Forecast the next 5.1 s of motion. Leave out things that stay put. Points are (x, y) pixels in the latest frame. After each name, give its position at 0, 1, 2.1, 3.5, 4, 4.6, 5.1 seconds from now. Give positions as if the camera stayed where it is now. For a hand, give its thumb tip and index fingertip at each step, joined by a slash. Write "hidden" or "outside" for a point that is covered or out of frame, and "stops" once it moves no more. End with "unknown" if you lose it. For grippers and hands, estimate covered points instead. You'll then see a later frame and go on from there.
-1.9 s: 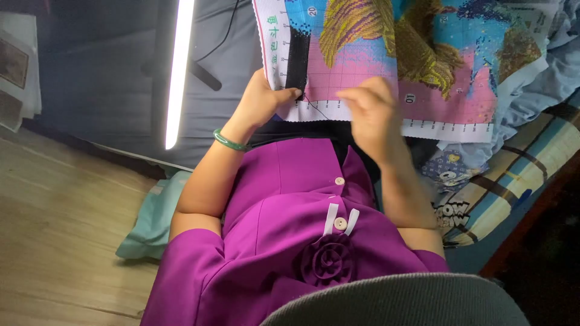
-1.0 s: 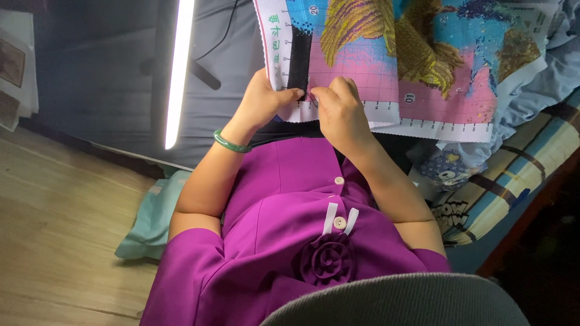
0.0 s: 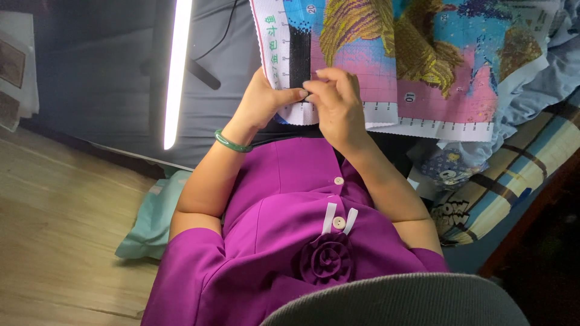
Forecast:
needle with black thread: (306, 92) (537, 140) (305, 90) (307, 89) (471, 136) (415, 94) (303, 89)
left hand: (311, 93)/(304, 70) (293, 93)/(292, 85) (303, 94)/(292, 87) (314, 90)/(304, 74) (294, 93)/(288, 87) (291, 90)/(282, 89) (292, 89)/(285, 86)
right hand: (314, 89)/(307, 84) (535, 138)/(545, 124) (320, 89)/(313, 92) (310, 87)/(310, 86) (453, 125)/(457, 134) (433, 95)/(430, 90) (317, 90)/(309, 88)

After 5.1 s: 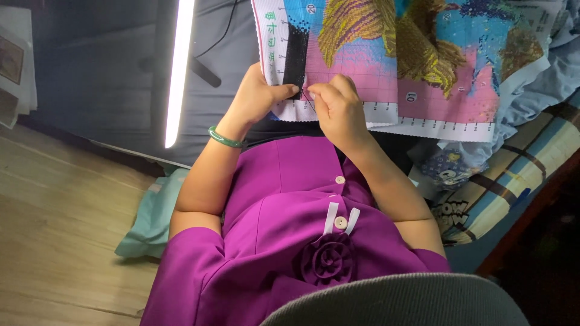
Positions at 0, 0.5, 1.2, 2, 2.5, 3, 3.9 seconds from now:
needle with black thread: (305, 90) (306, 90) (309, 92) (315, 88) (409, 100) (563, 143) (305, 89)
left hand: (294, 89)/(287, 86) (295, 90)/(287, 88) (304, 90)/(297, 80) (316, 89)/(309, 78) (303, 96)/(295, 83) (289, 88)/(284, 79) (294, 88)/(290, 82)
right hand: (320, 91)/(311, 88) (320, 91)/(312, 88) (314, 88)/(315, 90) (323, 85)/(326, 77) (419, 113)/(408, 111) outside/(571, 160) (324, 89)/(310, 87)

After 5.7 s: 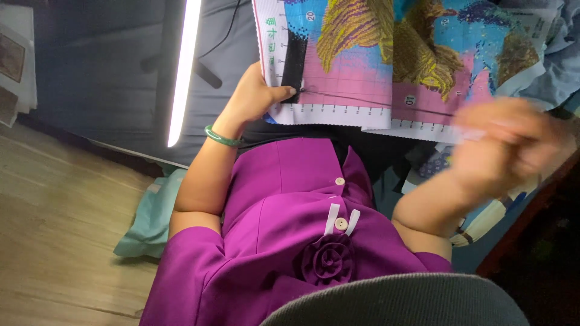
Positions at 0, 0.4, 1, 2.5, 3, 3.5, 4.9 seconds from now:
needle with black thread: (512, 127) (552, 137) (305, 91) (307, 89) (348, 96) (568, 155) (304, 91)
left hand: (290, 91)/(287, 83) (290, 89)/(286, 82) (293, 91)/(288, 85) (311, 91)/(302, 78) (306, 96)/(298, 84) (290, 89)/(282, 83) (293, 88)/(286, 83)
right hand: (502, 122)/(507, 131) (578, 133)/(560, 132) (320, 92)/(310, 89) (309, 87)/(311, 90) (356, 88)/(352, 104) outside/(550, 156) (319, 90)/(311, 87)

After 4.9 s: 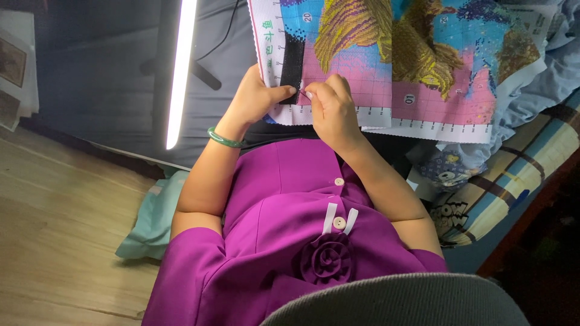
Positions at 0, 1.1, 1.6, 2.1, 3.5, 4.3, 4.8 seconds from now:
needle with black thread: (302, 92) (310, 89) (376, 101) (545, 125) (304, 88) (303, 89) (564, 136)
left hand: (290, 90)/(283, 85) (312, 93)/(304, 79) (304, 92)/(295, 81) (289, 87)/(282, 80) (308, 88)/(296, 77) (307, 92)/(299, 78) (299, 93)/(297, 74)
right hand: (316, 91)/(308, 89) (318, 86)/(314, 79) (381, 88)/(369, 103) (575, 111)/(525, 138) (309, 87)/(311, 89) (304, 84)/(307, 93) (545, 123)/(537, 131)

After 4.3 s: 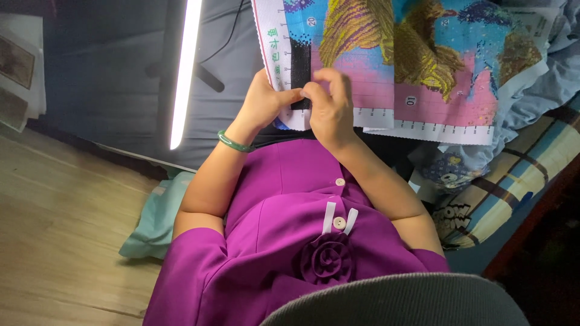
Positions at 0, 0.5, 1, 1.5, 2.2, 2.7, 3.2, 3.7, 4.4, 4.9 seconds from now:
needle with black thread: (304, 91) (563, 137) (575, 147) (348, 90) (308, 91) (307, 91) (309, 92) (310, 91) (300, 93) (559, 120)
left hand: (309, 94)/(301, 80) (301, 95)/(299, 76) (299, 93)/(290, 85) (296, 94)/(290, 81) (297, 94)/(295, 77) (300, 94)/(296, 78) (301, 92)/(299, 78) (310, 94)/(304, 78) (300, 92)/(293, 69) (296, 101)/(289, 88)
right hand: (306, 86)/(309, 95) (545, 124)/(537, 132) outside/(573, 160) (355, 88)/(348, 90) (320, 94)/(312, 90) (319, 93)/(312, 90) (316, 92)/(314, 95) (313, 90)/(314, 89) (309, 92)/(301, 92) (539, 116)/(533, 118)

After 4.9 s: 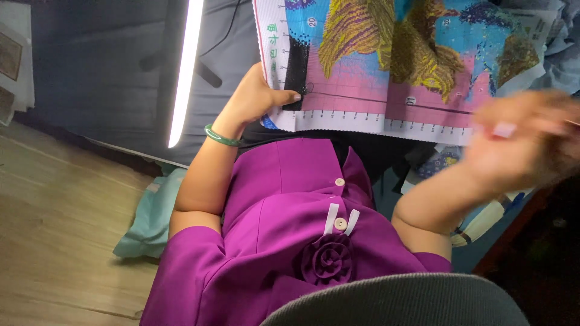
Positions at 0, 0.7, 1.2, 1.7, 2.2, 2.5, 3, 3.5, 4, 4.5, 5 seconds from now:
needle with black thread: (566, 122) (374, 80) (306, 90) (308, 89) (308, 90) (309, 90) (313, 86) (448, 95) (497, 84) (301, 86) (302, 84)
left hand: (297, 97)/(291, 83) (297, 91)/(291, 81) (296, 91)/(294, 80) (298, 92)/(297, 78) (300, 88)/(299, 74) (300, 88)/(303, 76) (314, 86)/(304, 72) (295, 96)/(283, 85) (294, 90)/(289, 76) (291, 85)/(292, 68) (292, 86)/(294, 70)
right hand: (547, 118)/(539, 120) (385, 80)/(377, 83) (319, 90)/(312, 87) (321, 90)/(312, 88) (317, 87)/(314, 90) (317, 88)/(315, 90) (317, 87)/(313, 72) (426, 91)/(432, 99) (516, 80)/(510, 76) (312, 86)/(306, 83) (314, 85)/(306, 83)

